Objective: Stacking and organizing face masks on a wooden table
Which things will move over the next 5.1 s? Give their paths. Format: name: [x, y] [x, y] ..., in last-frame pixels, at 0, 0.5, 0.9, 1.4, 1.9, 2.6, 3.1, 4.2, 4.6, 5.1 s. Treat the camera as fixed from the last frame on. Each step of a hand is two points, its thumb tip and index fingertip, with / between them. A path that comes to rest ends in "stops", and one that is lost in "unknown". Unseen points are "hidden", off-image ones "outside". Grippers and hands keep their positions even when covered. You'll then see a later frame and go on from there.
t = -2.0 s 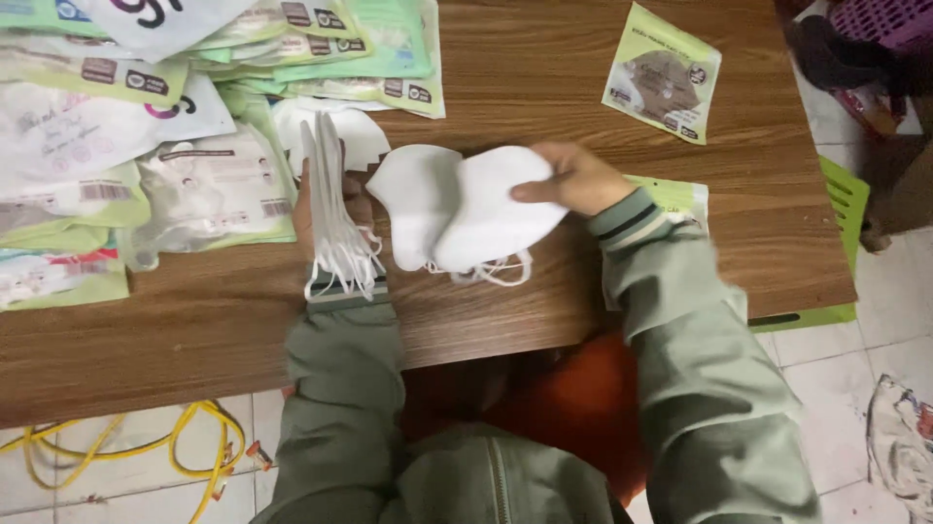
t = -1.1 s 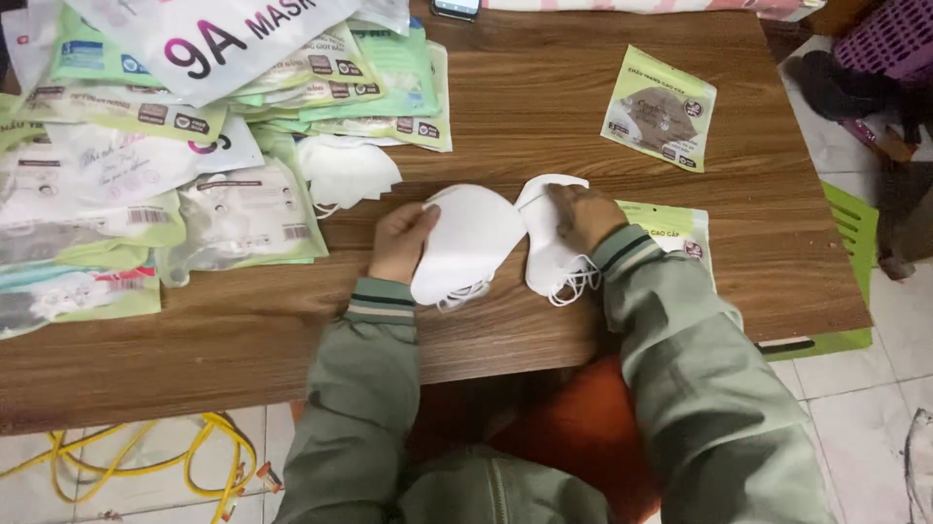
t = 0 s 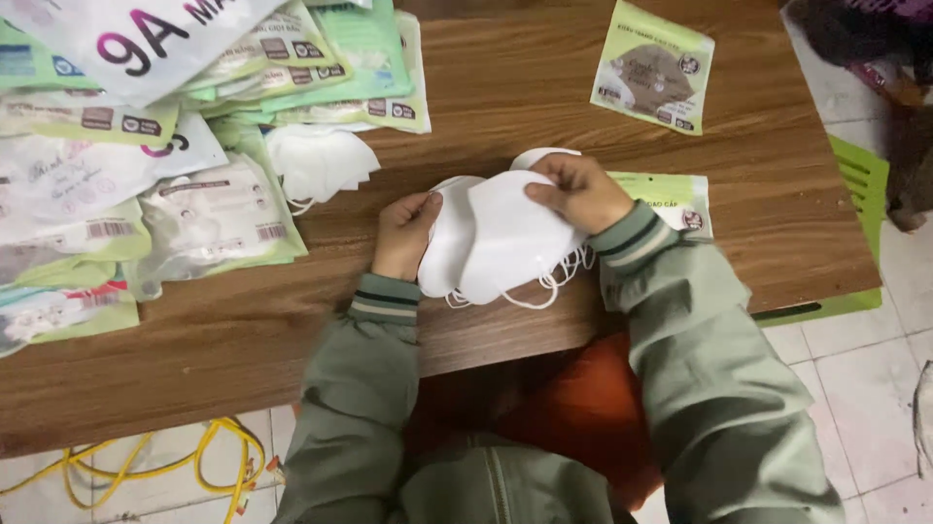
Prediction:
thick stack of white face masks: [452, 236] [474, 234] [462, 228] [458, 230] [466, 231] [449, 228] [457, 220] [453, 231] [476, 242] [456, 227]
left hand: [443, 193]/[448, 195] [448, 195]/[454, 197] [425, 196]/[430, 195] [423, 194]/[428, 193] [441, 211]/[441, 186] [438, 194]/[443, 194] [430, 199]/[429, 205] [438, 199]/[442, 206] [456, 208]/[457, 214] [424, 194]/[428, 201]
right hand: [524, 190]/[524, 185] [493, 197]/[495, 194] [545, 183]/[552, 157] [553, 211]/[561, 174] [552, 204]/[562, 172] [539, 180]/[541, 170] [503, 205]/[507, 185] [538, 204]/[537, 192] [491, 214]/[494, 207] [530, 192]/[556, 150]

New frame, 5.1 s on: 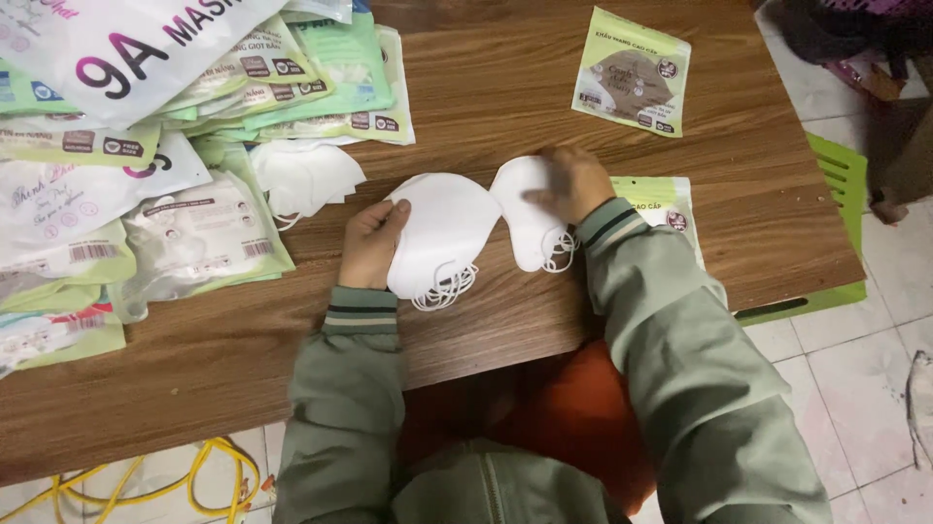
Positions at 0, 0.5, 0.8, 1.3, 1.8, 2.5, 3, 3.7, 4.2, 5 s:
thick stack of white face masks: [440, 233] [432, 234] [424, 222] [428, 237] [454, 240] [430, 217] [435, 231] [439, 245] [435, 235] [435, 237]
small stack of white face masks: [528, 208] [528, 208] [528, 208] [528, 208] [528, 208] [528, 208] [528, 208] [528, 208] [528, 208] [508, 193]
left hand: [407, 201]/[411, 208] [400, 205]/[398, 210] [382, 198]/[385, 199] [409, 205]/[417, 201] [425, 210]/[432, 205] [404, 214]/[402, 194] [420, 221]/[419, 207] [429, 212]/[432, 209] [412, 206]/[415, 213] [411, 204]/[416, 214]
right hand: [513, 196]/[537, 154] [524, 207]/[552, 158] [552, 169]/[561, 142] [512, 180]/[518, 174] [468, 212]/[486, 169] [525, 202]/[550, 148] [531, 193]/[543, 168] [480, 200]/[491, 184] [522, 202]/[545, 160] [539, 162]/[554, 135]

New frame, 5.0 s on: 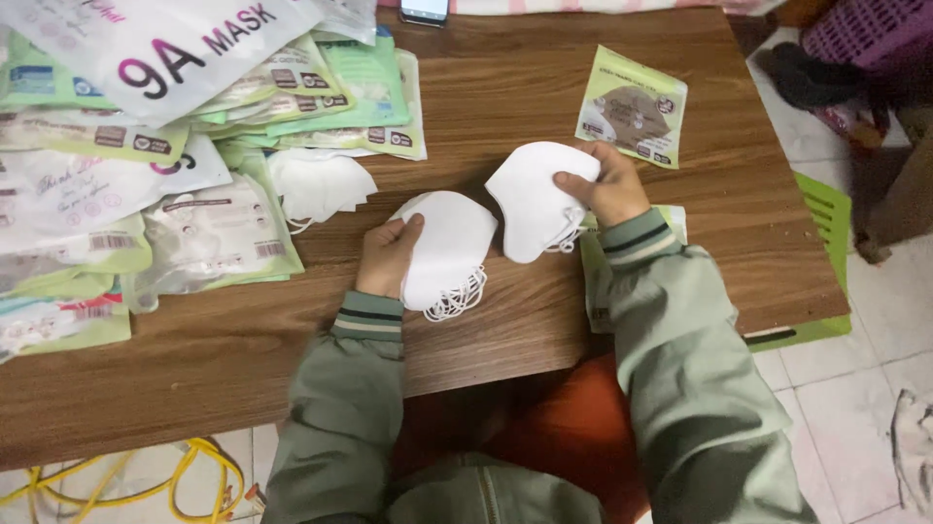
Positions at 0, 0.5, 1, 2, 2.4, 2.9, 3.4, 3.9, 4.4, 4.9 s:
thick stack of white face masks: [445, 247] [458, 243] [453, 250] [368, 219] [413, 225] [448, 235] [446, 227] [439, 235] [452, 240] [447, 233]
small stack of white face masks: [536, 195] hidden hidden [427, 250] [489, 226] [552, 221] [551, 229] stops
left hand: [425, 214]/[427, 224] [429, 215]/[439, 223] [429, 213]/[436, 218] [345, 197]/[364, 192] [393, 215]/[362, 177] [424, 226]/[424, 204] [421, 214]/[418, 195] [424, 209]/[430, 202] [427, 210]/[431, 208] [411, 207]/[416, 205]
right hand: [549, 181]/[563, 156] [479, 207]/[488, 184] [533, 169]/[534, 169] [425, 266]/[414, 236] [491, 252]/[486, 227] [522, 228]/[546, 174] [536, 215]/[555, 177] [541, 188]/[549, 185] [535, 205]/[557, 167] [525, 223]/[548, 185]

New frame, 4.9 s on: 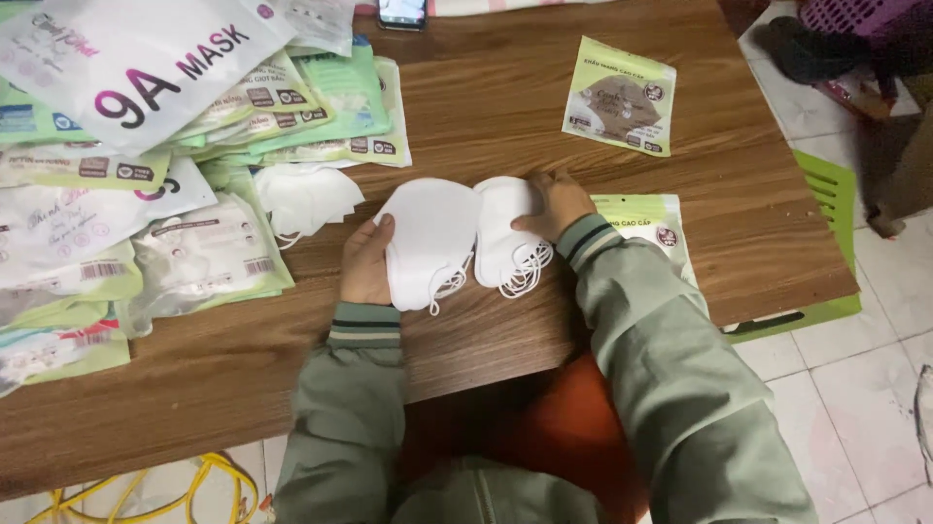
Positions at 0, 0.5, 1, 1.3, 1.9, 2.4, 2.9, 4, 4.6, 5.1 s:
thick stack of white face masks: [429, 237] [422, 238] [449, 248] [447, 252] [393, 239] [430, 243] [424, 250] [408, 235] [418, 253] [420, 237]
left hand: [390, 215]/[397, 212] [384, 215]/[389, 215] [415, 218]/[425, 218] [420, 224]/[428, 224] [365, 208]/[377, 203] [393, 220]/[397, 217] [405, 220]/[413, 217] [393, 222]/[368, 188] [415, 220]/[420, 216] [381, 215]/[387, 216]
right hand: [510, 222]/[532, 182] [538, 176]/[556, 158] [477, 214]/[489, 209] [468, 222]/[482, 216] [497, 233]/[522, 179] [516, 195]/[529, 184] [516, 193]/[522, 186] [497, 225]/[526, 162] [504, 193]/[508, 187] [502, 202]/[526, 174]

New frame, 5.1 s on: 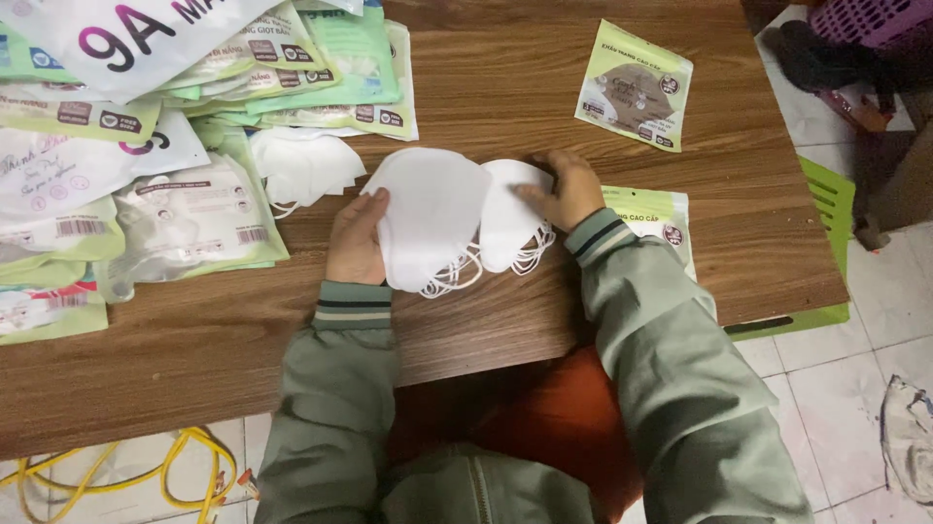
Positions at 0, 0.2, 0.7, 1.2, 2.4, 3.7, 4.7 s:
right hand: [511, 185]/[537, 158] [509, 210]/[528, 158] [504, 206]/[530, 151] [570, 152]/[580, 143] [503, 207]/[528, 162] [499, 191]/[511, 179] [507, 212]/[536, 164]

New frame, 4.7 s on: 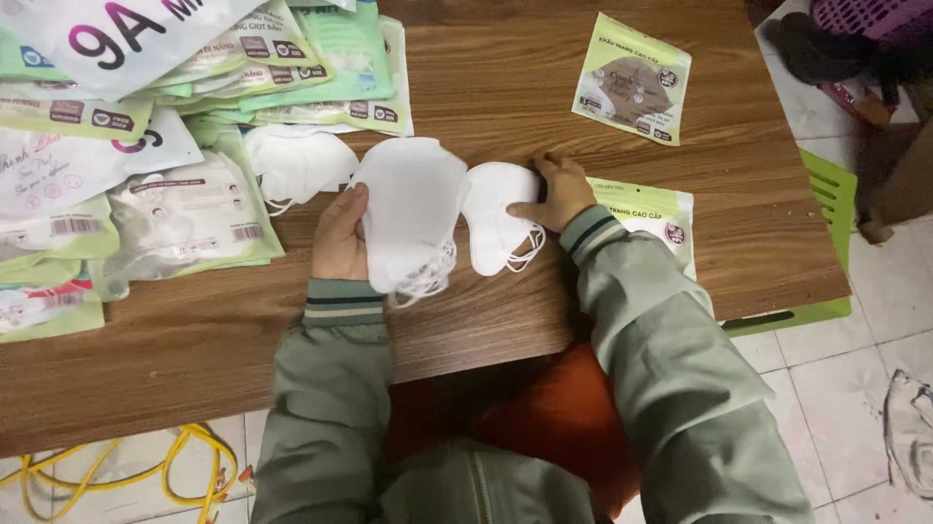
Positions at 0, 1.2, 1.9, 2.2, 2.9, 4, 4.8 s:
thick stack of white face masks: [411, 211] [411, 210] [414, 210] [422, 216] [445, 228] [440, 228] [457, 223]
small stack of white face masks: [497, 213] [497, 213] [497, 213] [497, 213] [497, 213] [538, 185] hidden
left hand: [368, 181]/[375, 187] [368, 183]/[373, 184] [372, 184]/[375, 186] [384, 188]/[390, 193] [412, 200]/[412, 200] [410, 203]/[407, 199] [414, 196]/[418, 189]
right hand: [505, 209]/[533, 161] [525, 209]/[529, 199] [507, 189]/[525, 161] [563, 139]/[575, 126] [486, 188]/[494, 189] [538, 167]/[563, 140] [479, 191]/[486, 166]

